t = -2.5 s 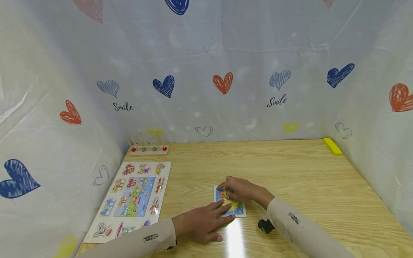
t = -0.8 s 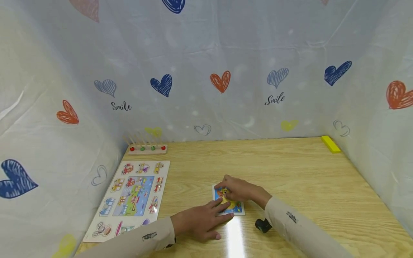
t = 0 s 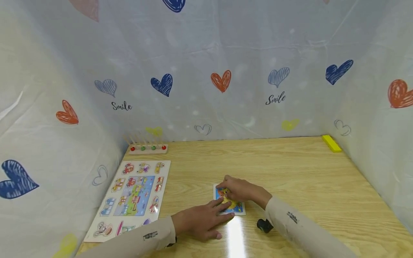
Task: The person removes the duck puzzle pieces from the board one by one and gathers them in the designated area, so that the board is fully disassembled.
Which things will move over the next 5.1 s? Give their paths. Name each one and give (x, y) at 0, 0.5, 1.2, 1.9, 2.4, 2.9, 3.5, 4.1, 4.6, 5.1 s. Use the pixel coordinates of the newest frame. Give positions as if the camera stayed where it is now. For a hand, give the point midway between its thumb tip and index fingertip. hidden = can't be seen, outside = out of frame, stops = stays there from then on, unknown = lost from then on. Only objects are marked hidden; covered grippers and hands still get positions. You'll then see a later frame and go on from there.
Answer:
blue puzzle piece with orange duck beak: (220, 191) (220, 191) (220, 190) (219, 190) (221, 189) (223, 184) (241, 175) (253, 170) stops
right hand: (220, 192) (219, 192) (216, 193) (216, 193) (217, 190) (221, 186) (236, 176) (251, 170) stops

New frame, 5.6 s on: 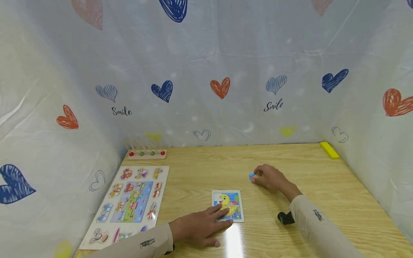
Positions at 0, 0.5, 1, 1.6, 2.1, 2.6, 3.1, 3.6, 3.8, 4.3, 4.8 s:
puzzle piece with yellow duck head: (225, 198) (225, 198) (225, 198) (225, 198) (225, 198) (225, 198) (224, 198) (225, 197) (224, 195) (227, 187) (237, 182)
right hand: (251, 177) (238, 186) (225, 199) (222, 201) (221, 202) (221, 201) (221, 199) (222, 200) (221, 197) (225, 187) (233, 182)

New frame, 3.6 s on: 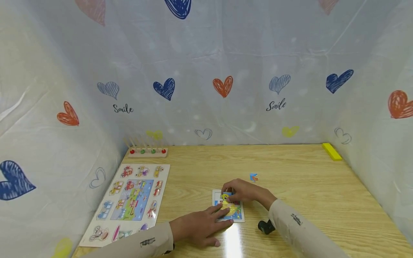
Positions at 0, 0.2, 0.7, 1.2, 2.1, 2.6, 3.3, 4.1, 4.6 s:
puzzle piece with yellow duck head: (226, 196) (225, 195) (229, 186) (238, 182) (258, 177) (267, 176) stops
right hand: (223, 199) (222, 197) (226, 187) (235, 182) (256, 176) (265, 175) stops

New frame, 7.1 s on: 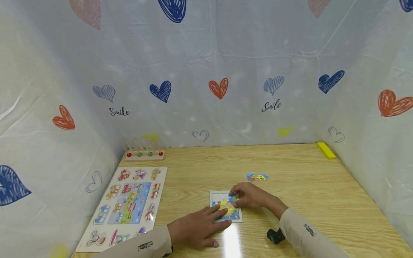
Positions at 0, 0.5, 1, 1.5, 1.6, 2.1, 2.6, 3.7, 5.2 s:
blue corner puzzle piece with green and pink patches: (232, 198) (232, 199) (233, 199) (234, 198) (234, 198) (233, 197) (230, 197) (245, 182) (275, 176)
right hand: (230, 201) (229, 203) (230, 203) (230, 203) (230, 203) (228, 200) (226, 199) (243, 183) (274, 175)

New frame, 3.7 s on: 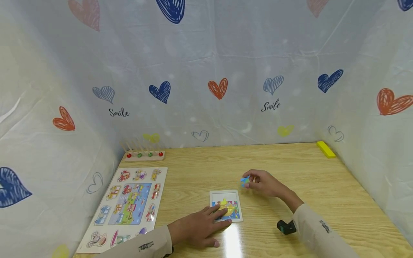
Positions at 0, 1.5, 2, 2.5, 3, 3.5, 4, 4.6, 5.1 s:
blue corner puzzle piece with green and pink patches: (245, 181) (275, 176) stops
right hand: (243, 182) (274, 175) (275, 175) (274, 177) (276, 178) (275, 178) (275, 178) (275, 178) (271, 175)

